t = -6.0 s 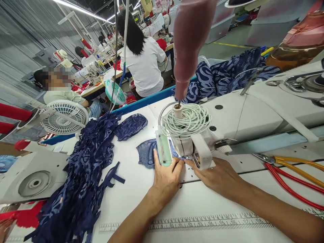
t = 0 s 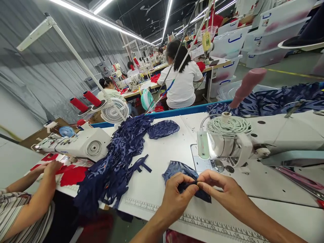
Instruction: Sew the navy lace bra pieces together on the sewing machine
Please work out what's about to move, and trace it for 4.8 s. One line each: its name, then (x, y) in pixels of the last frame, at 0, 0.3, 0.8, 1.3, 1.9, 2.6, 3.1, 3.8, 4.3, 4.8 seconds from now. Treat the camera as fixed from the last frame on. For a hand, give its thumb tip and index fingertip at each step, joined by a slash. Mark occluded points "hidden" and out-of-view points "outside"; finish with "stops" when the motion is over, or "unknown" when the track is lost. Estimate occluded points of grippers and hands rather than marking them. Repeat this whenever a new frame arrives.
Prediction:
navy lace bra cup piece: (184, 175) (193, 185) (171, 149) (169, 145) (206, 197) (232, 219) (228, 209) stops
navy lace bra cup piece: (164, 129) (164, 129) (164, 129) (164, 126) (178, 211) (206, 232) (204, 228) (208, 231) (206, 230) (209, 230)
scissors with red and yellow handles: (315, 193) (315, 193) (315, 193) (315, 193) (315, 193) (315, 193) (288, 207) (258, 222) (261, 224) outside
left hand: (195, 184)/(195, 186) (187, 174)/(188, 176) (172, 133)/(174, 133) (169, 126)/(167, 126) (198, 190)/(191, 188) (226, 208)/(221, 206) (226, 203)/(213, 201) (228, 205)/(216, 203) (225, 203)/(215, 202) (229, 207)/(221, 207)
right hand: (197, 181)/(200, 187) (199, 178)/(199, 183) (201, 175)/(202, 181) (201, 175)/(202, 182) (203, 180)/(209, 189) (223, 195)/(217, 196) unknown

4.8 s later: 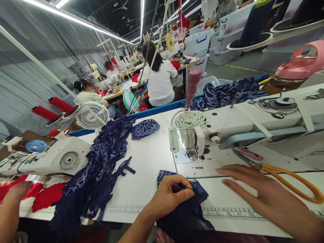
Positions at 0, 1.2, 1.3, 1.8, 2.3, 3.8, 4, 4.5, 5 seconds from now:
navy lace bra cup piece: (197, 191) (169, 180) (169, 179) (165, 179) (189, 186) (190, 181) (194, 183) (193, 180) (193, 178)
navy lace bra cup piece: (183, 216) (191, 218) (191, 218) (168, 220) (170, 201) (170, 195) (172, 197) (174, 192) (175, 191)
left hand: (196, 192)/(192, 193) (198, 187)/(195, 190) (198, 187)/(195, 190) (165, 198)/(167, 200) (182, 167)/(184, 170) (184, 164)/(185, 167) (187, 164)/(187, 166) (185, 161)/(185, 163) (186, 161)/(184, 164)
right hand: (219, 184)/(213, 178) (197, 187)/(200, 191) (197, 186)/(201, 192) (172, 197)/(174, 202) (197, 165)/(186, 160) (209, 166)/(203, 170) (194, 164)/(195, 169) (200, 172)/(193, 167) (203, 172)/(194, 171)

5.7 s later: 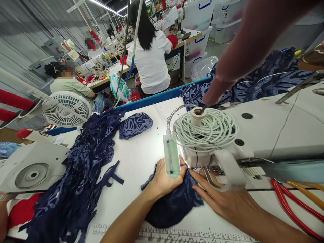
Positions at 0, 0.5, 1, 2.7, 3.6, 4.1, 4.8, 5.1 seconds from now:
navy lace bra cup piece: (191, 189) (190, 186) (189, 186) (191, 187) (189, 180) (183, 199) (204, 234) (193, 217)
navy lace bra cup piece: (169, 206) (169, 202) (169, 202) (169, 205) (168, 196) (164, 239) outside outside
left hand: (184, 167)/(186, 168) (183, 162)/(179, 169) (186, 162)/(182, 167) (186, 164)/(182, 165) (183, 160)/(180, 158) (168, 184)/(167, 189) (193, 217)/(188, 218) (191, 212)/(185, 211)
right hand: (204, 185)/(193, 182) (213, 185)/(193, 182) unknown

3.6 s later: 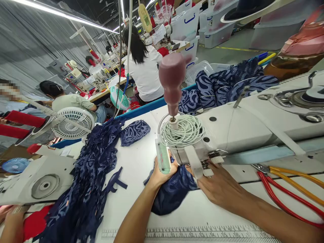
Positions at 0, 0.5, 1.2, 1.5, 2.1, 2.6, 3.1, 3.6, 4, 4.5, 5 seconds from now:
navy lace bra cup piece: (186, 179) (178, 194) (195, 221) (185, 208) (175, 207) (184, 205) outside outside outside (188, 241) outside
navy lace bra cup piece: (168, 196) (164, 232) outside outside outside outside outside outside outside outside outside
left hand: (180, 161)/(177, 159) (165, 182)/(164, 187) (185, 207)/(182, 209) (182, 202)/(179, 204) (193, 216)/(187, 213) (198, 217)/(191, 214) (199, 221)/(195, 207) (205, 227)/(196, 202) (198, 222)/(192, 211) (195, 215)/(187, 208) (200, 225)/(192, 212)
right hand: (200, 175)/(186, 165) (199, 185)/(190, 189) (186, 205)/(187, 207) (191, 215)/(195, 219) (192, 218)/(202, 221) (197, 222)/(206, 227) (205, 205)/(198, 200) (207, 199)/(197, 191) (202, 198)/(195, 189) (194, 204)/(193, 204) (194, 216)/(193, 212)

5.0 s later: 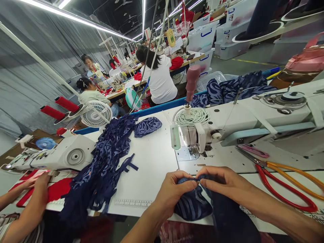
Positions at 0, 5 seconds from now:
navy lace bra cup piece: (192, 202) (137, 152)
navy lace bra cup piece: (231, 217) (150, 143)

